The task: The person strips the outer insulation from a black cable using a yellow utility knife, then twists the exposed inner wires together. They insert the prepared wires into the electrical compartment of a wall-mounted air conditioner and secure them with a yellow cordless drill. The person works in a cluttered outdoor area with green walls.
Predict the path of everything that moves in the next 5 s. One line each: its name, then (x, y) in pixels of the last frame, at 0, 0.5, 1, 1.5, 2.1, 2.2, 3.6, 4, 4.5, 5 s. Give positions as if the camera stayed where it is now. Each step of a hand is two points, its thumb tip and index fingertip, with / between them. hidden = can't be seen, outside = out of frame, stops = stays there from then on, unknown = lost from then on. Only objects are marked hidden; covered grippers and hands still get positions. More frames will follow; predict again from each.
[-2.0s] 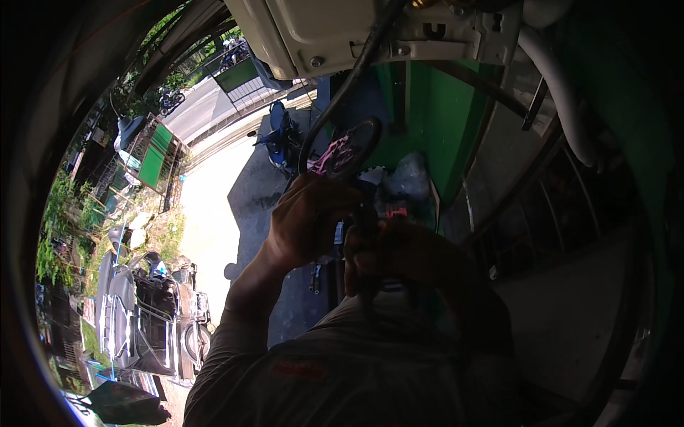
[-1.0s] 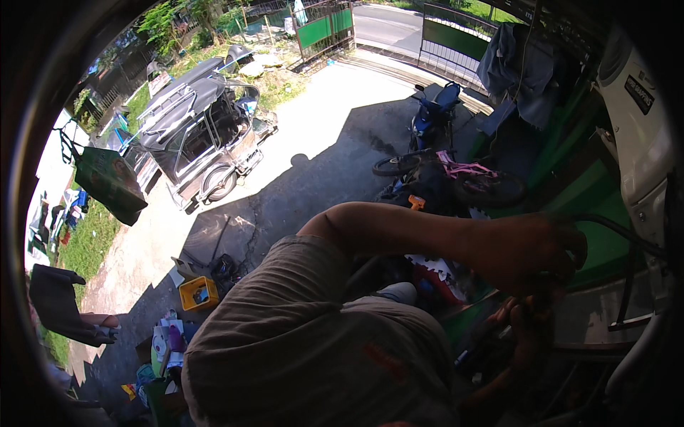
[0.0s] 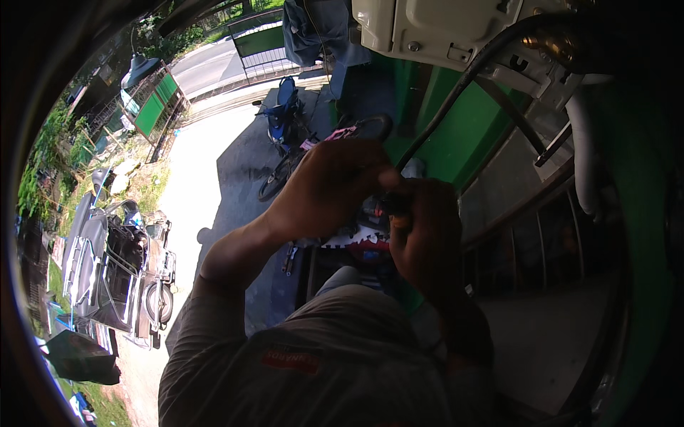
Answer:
black electrical cable: (447, 104) (441, 103) (428, 95) (435, 95) (450, 108) (450, 105) (420, 97) (440, 87) (437, 82) (434, 77)
yellow and black cutting pliers: (399, 218) (398, 221) (395, 227) (409, 197) (421, 254) (417, 254) (412, 212) (428, 206) (433, 191) (458, 212)
left hand: (390, 176)/(389, 183) (390, 183)/(394, 186) (400, 187)/(403, 180) (402, 168)/(395, 171) (421, 195)/(415, 213) (423, 198)/(415, 215) (430, 173)/(420, 185) (450, 191)/(446, 180) (441, 164)/(425, 159) (463, 153)/(442, 169)
right hand: (397, 207)/(399, 188) (376, 224)/(384, 202) (370, 229)/(376, 238) (412, 187)/(424, 179) (395, 256)/(400, 241) (389, 265)/(390, 250) (398, 213)/(403, 211) (422, 204)/(437, 194) (435, 186)/(449, 175) (432, 214)/(442, 201)

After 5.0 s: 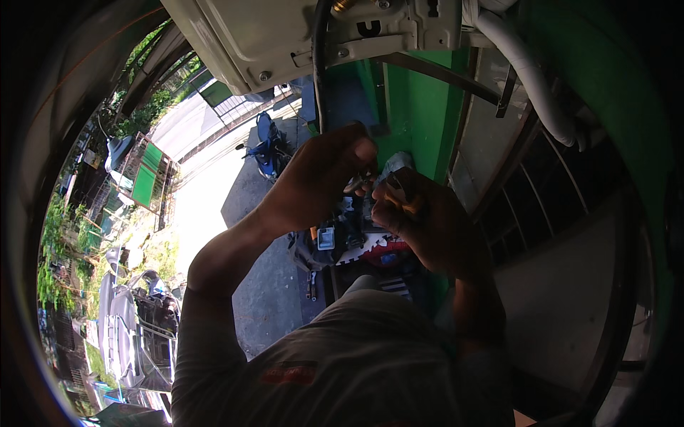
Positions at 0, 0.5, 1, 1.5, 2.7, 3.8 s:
black electrical cable: (320, 85) (319, 88) (312, 99) (307, 94) (324, 96) (276, 112)
yellow and black cutting pliers: (402, 200) (366, 220) (361, 216) (368, 182) (418, 194) (368, 241)
left hand: (372, 143)/(368, 165) (368, 164)/(361, 175) (354, 175)/(351, 179) (351, 148)/(346, 158) (376, 176)/(370, 169) (262, 203)/(294, 197)
right hand: (373, 211)/(384, 194) (349, 251)/(351, 235) (342, 230)/(349, 234) (366, 181)/(372, 168) (375, 202)/(382, 183) (335, 264)/(335, 249)

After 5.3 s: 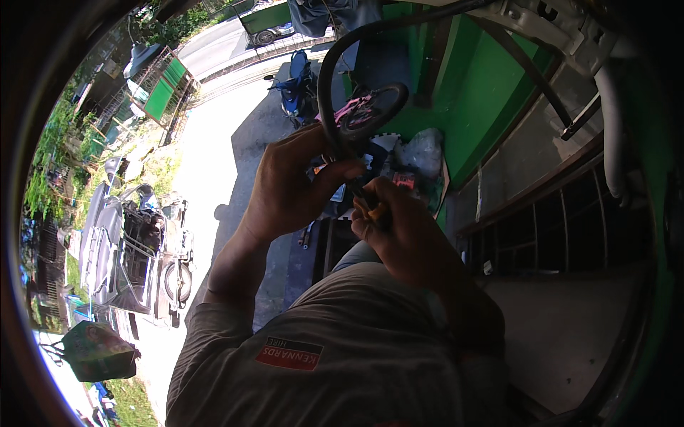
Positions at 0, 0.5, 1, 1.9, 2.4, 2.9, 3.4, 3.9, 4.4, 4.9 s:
black electrical cable: (347, 41) (348, 42) (344, 61) (347, 70) (346, 65) (377, 74) (366, 69) (355, 126) (366, 118) (354, 99)
yellow and black cutting pliers: (373, 209) (375, 207) (356, 208) (337, 210) (342, 210) (398, 173) (408, 182) (387, 178) (412, 165) (401, 165)
left hand: (352, 166)/(345, 157) (356, 172)/(352, 163) (349, 165)/(346, 160) (351, 138)/(340, 134) (351, 140)/(344, 136) (360, 133)/(362, 146) (365, 190)/(360, 165) (338, 180)/(344, 170) (351, 173)/(348, 157) (346, 179)/(346, 160)
right hand: (354, 220)/(362, 205) (358, 219)/(370, 203) (334, 223)/(344, 216) (303, 188)/(313, 202) (309, 184)/(322, 199) (357, 183)/(369, 167) (376, 185)/(373, 172) (356, 179)/(360, 156) (370, 164)/(371, 139) (361, 168)/(360, 140)

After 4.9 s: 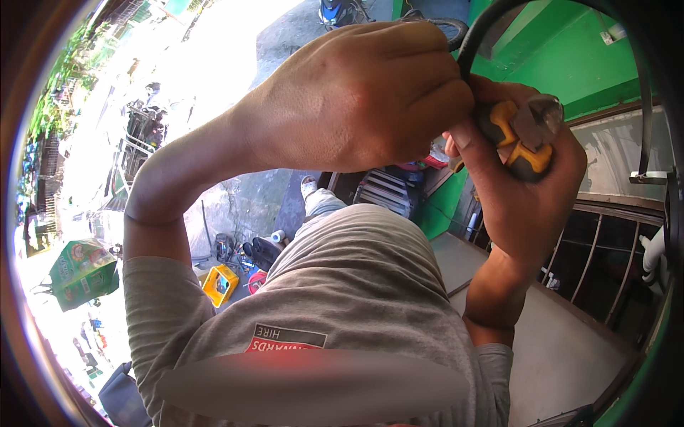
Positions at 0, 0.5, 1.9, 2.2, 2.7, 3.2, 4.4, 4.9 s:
black electrical cable: (483, 21) outside (623, 260) (629, 284) hidden hidden hidden hidden
yellow and black cutting pliers: (516, 144) (496, 116) (385, 354) (402, 372) (292, 214) (344, 338) (371, 304) (362, 305)
left hand: (428, 126)/(444, 102) (404, 90)/(426, 69) (362, 265)/(409, 291) (393, 292)/(431, 303) (435, 343)/(464, 335) (419, 356)/(436, 367) (425, 287)/(436, 312) (398, 319)/(437, 332)
right hand: (455, 119)/(468, 81) (435, 90)/(451, 65) (361, 304)/(405, 304) (383, 333)/(425, 326) (259, 211)/(309, 189) (286, 317)/(372, 310) (319, 303)/(364, 264) (289, 305)/(333, 252)

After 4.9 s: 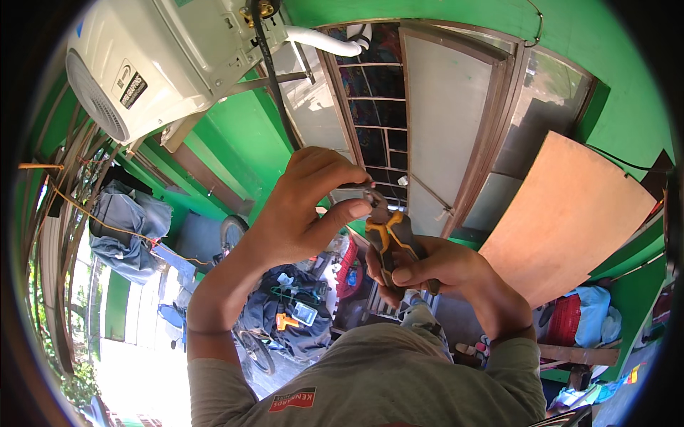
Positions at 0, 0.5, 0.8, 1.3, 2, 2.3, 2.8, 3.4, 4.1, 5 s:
black electrical cable: (278, 98) (283, 107) (288, 106) (301, 105) (315, 120) (303, 119) (302, 117) (301, 121) (307, 120) (288, 129)
yellow and black cutting pliers: (389, 235) (365, 188) (362, 182) (374, 174) (370, 215) (373, 211) (374, 205) (356, 182) (348, 171) (356, 211)
left hand: (364, 202)/(366, 182) (308, 170)/(301, 176) (292, 166)/(289, 181) (302, 154)/(312, 177) (330, 172)/(334, 184) (332, 172)/(327, 187) (329, 171)/(319, 186) (289, 154)/(307, 171) (279, 151)/(301, 166) (314, 173)/(304, 186)
right hand: (396, 279)/(367, 265) (385, 218)/(379, 179) (386, 192)/(371, 157) (394, 166)/(386, 147) (376, 243)/(375, 230) (368, 239)/(375, 233) (382, 224)/(380, 205) (376, 178)/(370, 167) (370, 164)/(356, 145) (349, 233)/(360, 236)

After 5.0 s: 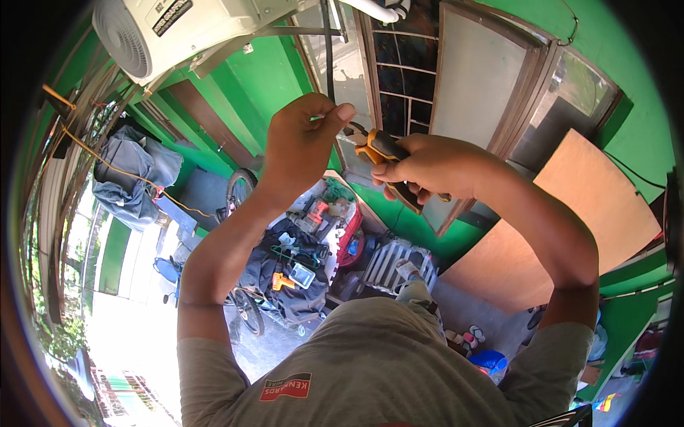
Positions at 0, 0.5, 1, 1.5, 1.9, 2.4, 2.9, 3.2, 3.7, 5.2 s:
black electrical cable: (329, 64) (345, 56) (358, 52) (353, 49) (352, 48) (353, 53) (350, 64) (346, 61) (355, 54) (368, 42)
yellow and black cutting pliers: (385, 156) (383, 126) (380, 104) (371, 101) (372, 93) (384, 145) (396, 147) (396, 147) (380, 138) (409, 106)
left hand: (349, 109)/(335, 123) (338, 97)/(337, 112) (318, 81)/(336, 94) (318, 92)/(337, 105) (327, 93)/(350, 101) (334, 109)/(337, 120) (348, 122)/(344, 130) (351, 123)/(344, 131) (335, 110)/(342, 118) (342, 152)/(352, 139)
right hand: (375, 176)/(384, 183) (407, 135)/(408, 128) (403, 98)/(403, 87) (380, 84)/(372, 66) (376, 70)/(368, 57) (402, 153)/(382, 127) (406, 163)/(400, 143) (404, 174)/(401, 156) (399, 148)/(394, 132) (385, 127)/(382, 91)

